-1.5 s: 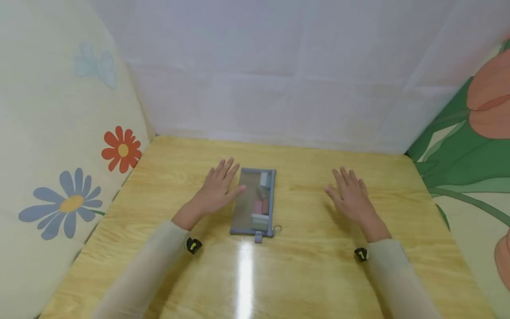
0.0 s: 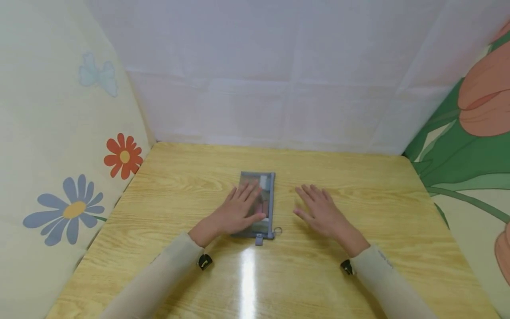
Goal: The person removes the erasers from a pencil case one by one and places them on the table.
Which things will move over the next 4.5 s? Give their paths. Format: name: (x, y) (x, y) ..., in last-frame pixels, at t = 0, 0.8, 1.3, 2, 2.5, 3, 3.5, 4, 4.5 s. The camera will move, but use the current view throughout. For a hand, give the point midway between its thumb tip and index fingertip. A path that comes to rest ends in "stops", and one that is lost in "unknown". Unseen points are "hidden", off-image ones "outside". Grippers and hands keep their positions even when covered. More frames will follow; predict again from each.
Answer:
right hand: (287, 198) (276, 210) (269, 221) (266, 231) (266, 234) (266, 234) (265, 232) (264, 230) (265, 225)

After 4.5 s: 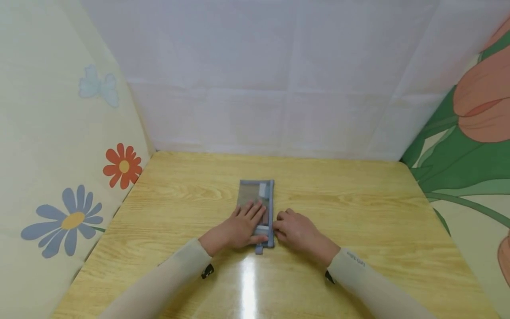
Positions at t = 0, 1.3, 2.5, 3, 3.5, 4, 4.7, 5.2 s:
right hand: (266, 232) (266, 224) (267, 216) (266, 214) (267, 211) (267, 207) (267, 202) (268, 199)

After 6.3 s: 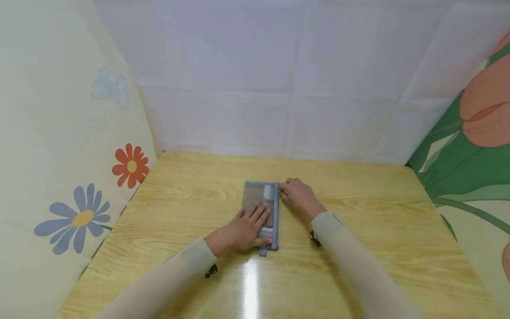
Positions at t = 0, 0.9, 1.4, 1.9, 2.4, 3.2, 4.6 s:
right hand: (271, 193) (273, 187) (274, 186) (275, 185) (274, 183) (274, 183) (280, 184)

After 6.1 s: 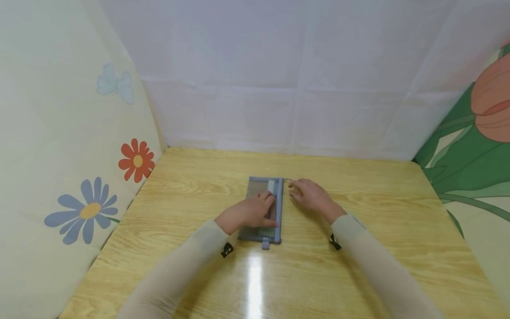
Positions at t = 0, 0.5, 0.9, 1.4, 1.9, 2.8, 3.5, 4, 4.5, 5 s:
left hand: (269, 211) (270, 206) (271, 205) (274, 205) (278, 208) (271, 203) (258, 194) (252, 194) (258, 195) (258, 194)
right hand: (280, 191) (284, 200) (284, 207) (282, 215) (277, 216) stops

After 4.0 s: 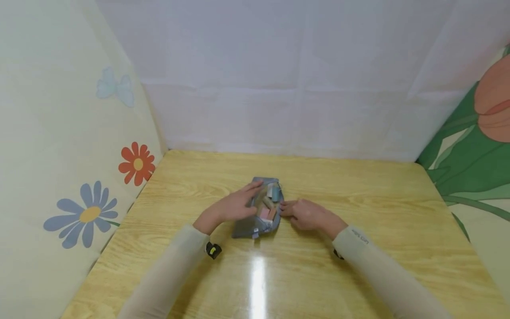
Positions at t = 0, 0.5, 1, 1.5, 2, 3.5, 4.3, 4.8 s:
right hand: (276, 215) (276, 216) (276, 217) (276, 216) (277, 215) (267, 209) (265, 214) (267, 215)

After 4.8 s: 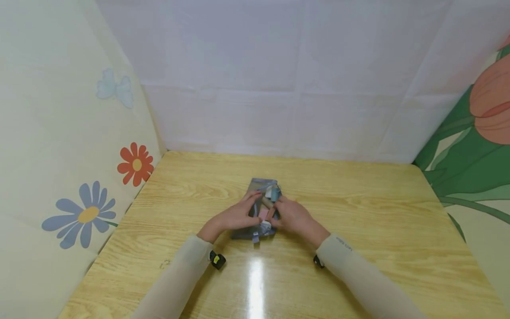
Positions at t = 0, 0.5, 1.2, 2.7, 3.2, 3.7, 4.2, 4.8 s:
orange-brown eraser: (271, 214) (271, 213) (274, 211) (305, 204) (315, 204) (321, 203) (325, 201) (326, 200)
right hand: (264, 217) (264, 216) (266, 214) (295, 206) (306, 206) (312, 206) (316, 201) (317, 201)

